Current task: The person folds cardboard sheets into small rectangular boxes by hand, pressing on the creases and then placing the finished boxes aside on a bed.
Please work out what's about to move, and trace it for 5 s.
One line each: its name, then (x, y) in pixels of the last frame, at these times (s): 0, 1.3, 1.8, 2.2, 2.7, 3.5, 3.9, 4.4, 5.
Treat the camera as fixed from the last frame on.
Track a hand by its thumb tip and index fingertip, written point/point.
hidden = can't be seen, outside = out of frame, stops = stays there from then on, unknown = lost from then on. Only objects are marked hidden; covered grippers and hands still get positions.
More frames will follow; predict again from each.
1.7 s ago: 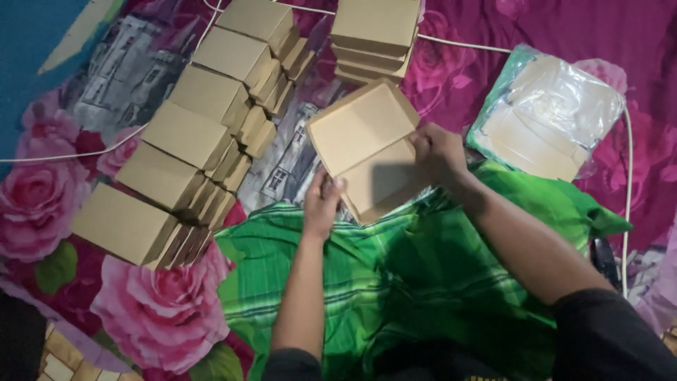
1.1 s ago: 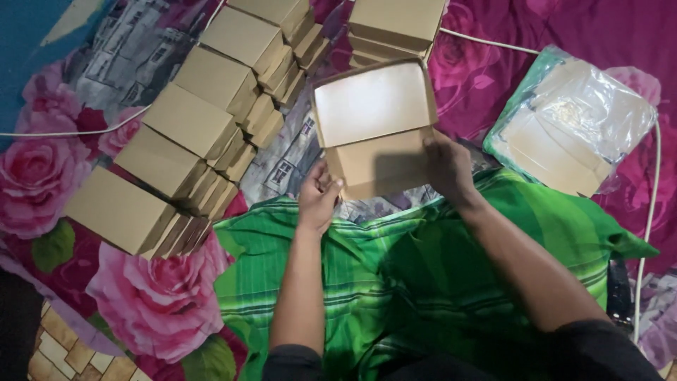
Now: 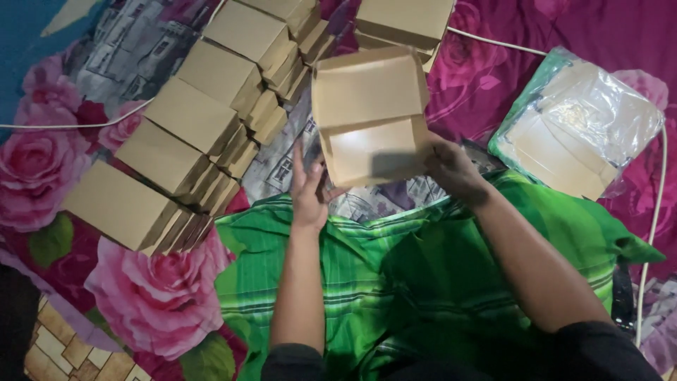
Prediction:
folded brown cardboard box: (371, 119) (362, 155) (367, 155) (360, 167) (349, 185) (344, 178) (345, 171) (339, 174) (338, 186)
left hand: (315, 161)/(293, 141) (305, 179)/(320, 161) (330, 178)/(315, 152) (330, 184)/(308, 149) (317, 166)/(300, 148) (300, 162)/(313, 153) (300, 161)/(312, 149) (286, 170)/(288, 160) (299, 166)/(292, 162)
right hand: (421, 160)/(413, 160) (416, 172)/(413, 129) (409, 166)/(419, 116) (403, 181)/(399, 138) (383, 220)/(377, 158) (376, 224)/(377, 152) (379, 199)/(399, 143) (382, 207)/(393, 155) (376, 228)/(378, 193)

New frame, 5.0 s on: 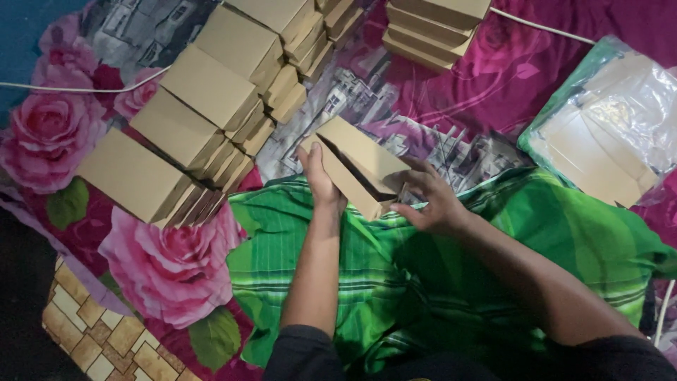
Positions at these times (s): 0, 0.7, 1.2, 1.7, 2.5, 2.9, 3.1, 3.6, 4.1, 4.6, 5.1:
folded brown cardboard box: (354, 166) (355, 164) (367, 158) (367, 151) (419, 167) (413, 168) (372, 130) (264, 104) (221, 113) (191, 119) (196, 123)
small glossy black device: (642, 309) (642, 309) (642, 309) (642, 309) (642, 309) (642, 309) (642, 309) (642, 309) (641, 290) (646, 298) (653, 307)
left hand: (316, 142)/(309, 138) (325, 139)/(313, 131) (332, 136)/(319, 128) (339, 131)/(326, 127) (372, 153)/(370, 131) (353, 142)/(363, 136) (315, 135)/(323, 124) (260, 130)/(251, 115) unknown
right hand: (391, 211)/(396, 176) (387, 219)/(391, 177) (403, 189)/(405, 152) (415, 188)/(405, 166) (473, 132)/(461, 126) (462, 141)/(453, 126) (560, 161)/(556, 128) outside (627, 298)/(650, 308) (639, 312)/(662, 285) (650, 317)/(669, 296)

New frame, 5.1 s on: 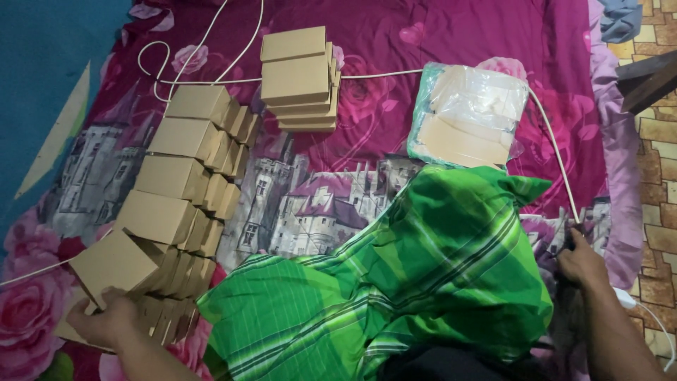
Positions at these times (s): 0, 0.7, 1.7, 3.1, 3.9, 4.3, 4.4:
folded brown cardboard box: (116, 267) (110, 273) (91, 266) (119, 250) stops
small glossy black device: (567, 243) (564, 254) (549, 243) hidden hidden hidden hidden
left hand: (103, 292)/(86, 303) (87, 304)/(75, 310) (95, 306)/(76, 302) (147, 249)/(143, 255) (395, 262)/(400, 244) (394, 261)/(393, 253) (395, 257)/(394, 250)
right hand: (564, 253)/(571, 228) (566, 259)/(567, 234) (535, 254)/(546, 236) (548, 191)/(551, 186) (478, 148)/(472, 143) (469, 166)/(461, 136) (469, 162)/(462, 132)

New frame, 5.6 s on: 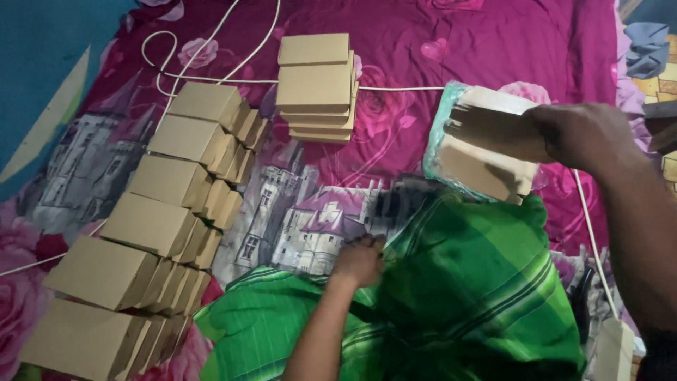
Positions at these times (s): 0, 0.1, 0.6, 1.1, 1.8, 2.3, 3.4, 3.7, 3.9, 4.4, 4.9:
die-cut cardboard sheet: (499, 132) (502, 133) (352, 149) (302, 189) (323, 187) (331, 184) (311, 186) stops
left hand: (379, 262)/(382, 243) (372, 250)/(371, 230) (295, 211)/(288, 213) (287, 241)/(276, 239) (319, 256)/(321, 255) (329, 249)/(327, 240) (307, 235)/(317, 228) (315, 233)/(318, 221) (323, 231)/(326, 221) (330, 243)/(327, 228) (311, 248)/(315, 236)
right hand: (542, 135)/(529, 124) (549, 132)/(528, 110) (435, 127)/(435, 109) (379, 175)/(383, 165) (361, 243)/(340, 217) (361, 239)/(348, 229) (348, 213)/(343, 212) (345, 225)/(338, 222) (345, 227)/(334, 221) (348, 235)/(336, 226) (355, 223)/(340, 221)

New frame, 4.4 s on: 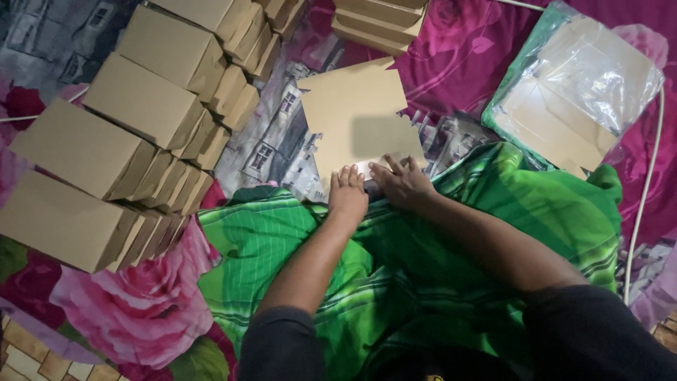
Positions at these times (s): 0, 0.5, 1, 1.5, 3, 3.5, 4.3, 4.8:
die-cut cardboard sheet: (362, 122) (360, 124) (359, 127) (357, 127) (349, 123) (348, 129) stops
left hand: (362, 192)/(361, 174) (344, 196)/(349, 182) (337, 199)/(343, 184) (333, 186)/(338, 179) (320, 182)/(325, 166) (319, 159)/(324, 151) (350, 167)/(345, 141) (347, 167)/(341, 141)
right hand: (385, 188)/(373, 174) (397, 178)/(381, 171) (412, 181)/(403, 171) (410, 182)/(412, 169) (398, 159)/(388, 152) (380, 153)/(376, 135) (353, 166)/(349, 139) (368, 162)/(358, 137)

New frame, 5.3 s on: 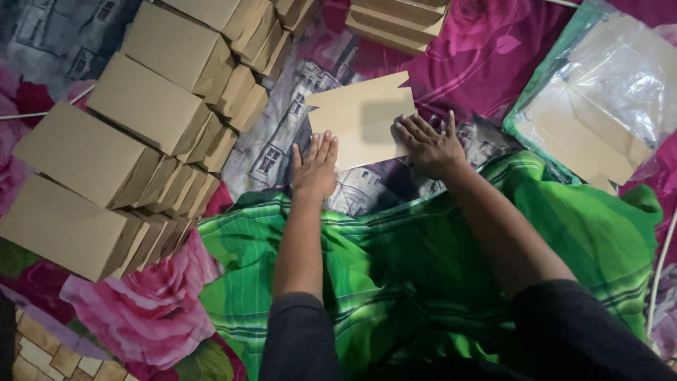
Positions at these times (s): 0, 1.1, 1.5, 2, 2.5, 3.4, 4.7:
die-cut cardboard sheet: (363, 122) (370, 127) (378, 126) (388, 130) (405, 99) (401, 119) (374, 153)
left hand: (335, 166)/(334, 138) (359, 170)/(351, 143) (323, 178)/(308, 152) (353, 158)/(345, 154) (419, 211)/(413, 200) (267, 162)/(262, 160) (368, 194)/(370, 189)
right hand: (413, 146)/(395, 125) (381, 162)/(372, 138) (414, 164)/(405, 129) (404, 158)/(392, 134) (408, 134)/(411, 118) (462, 130)/(448, 84) (384, 201)/(381, 183)

